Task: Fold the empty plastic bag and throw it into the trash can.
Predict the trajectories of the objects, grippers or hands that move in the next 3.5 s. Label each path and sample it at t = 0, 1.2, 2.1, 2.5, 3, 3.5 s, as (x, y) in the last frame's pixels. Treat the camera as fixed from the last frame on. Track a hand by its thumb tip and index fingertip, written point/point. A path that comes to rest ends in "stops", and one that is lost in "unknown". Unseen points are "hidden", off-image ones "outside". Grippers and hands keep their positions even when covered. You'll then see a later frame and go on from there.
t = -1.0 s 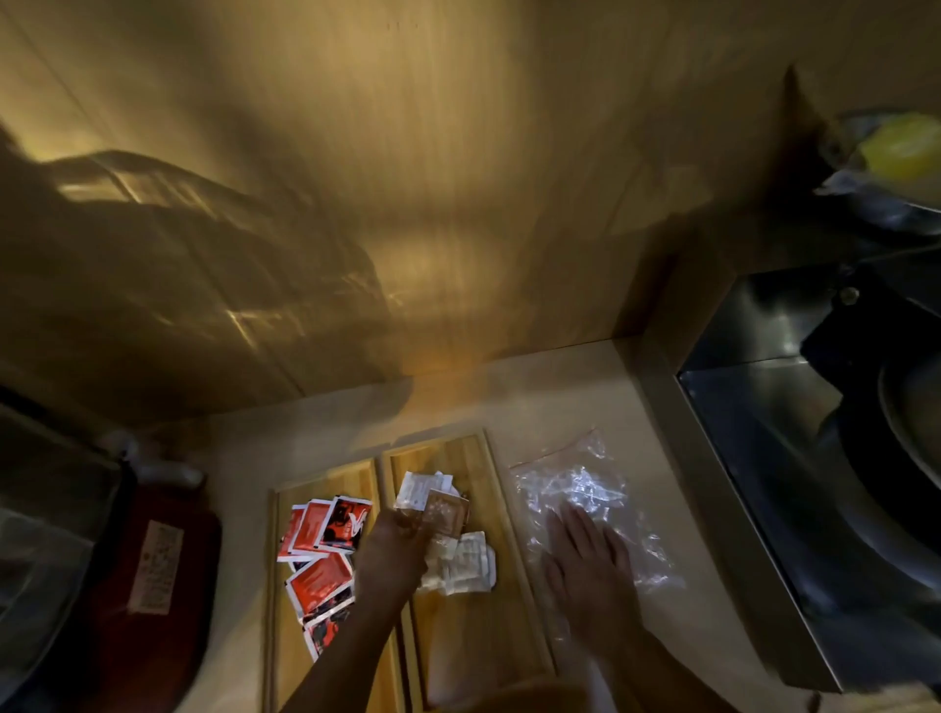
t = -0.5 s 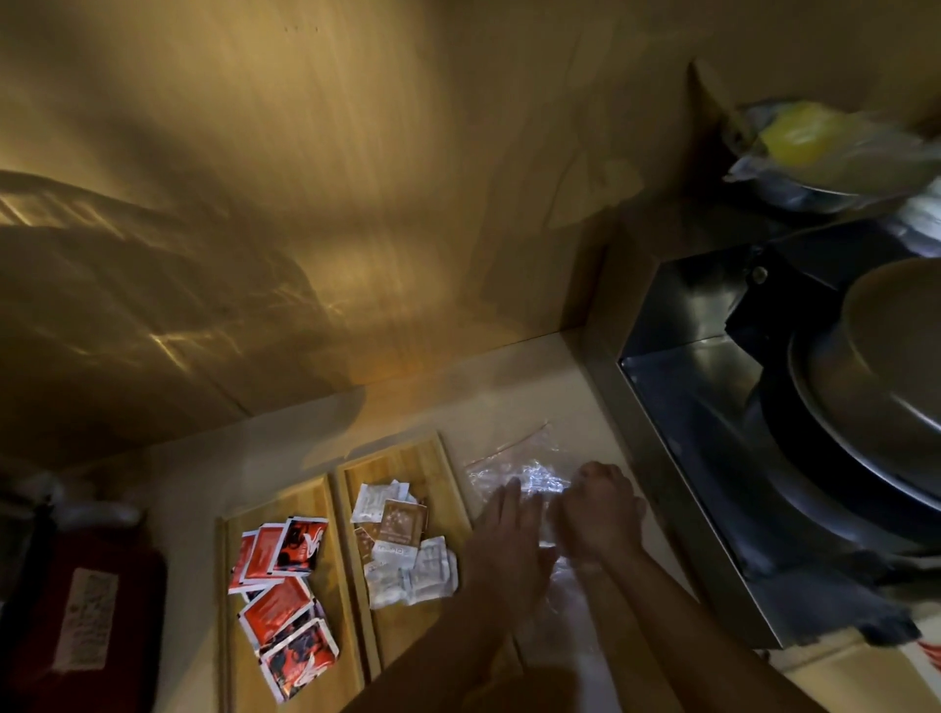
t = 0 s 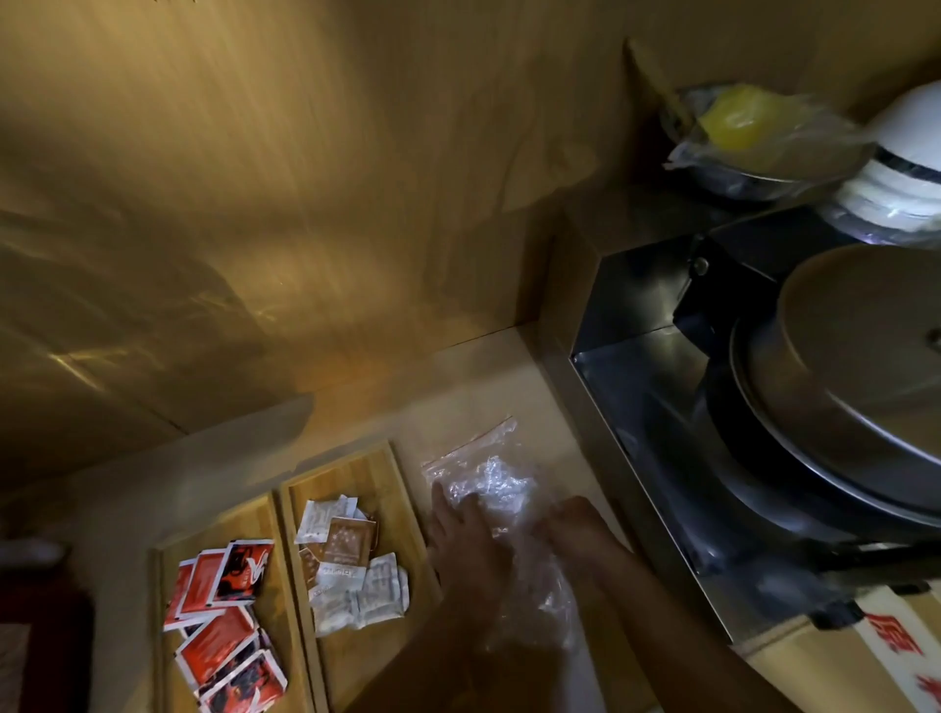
clear plastic zip bag: (507, 529) (480, 458) (482, 523) (456, 532) (317, 565) outside
left hand: (519, 562)/(477, 505) (472, 483)/(454, 456) (385, 523)/(409, 522) (338, 521)/(405, 524) (285, 637)/(282, 608) outside
right hand: (526, 532)/(537, 527) (512, 456)/(512, 465) (507, 489)/(492, 486) (513, 498)/(513, 508) (349, 553)/(342, 513) outside

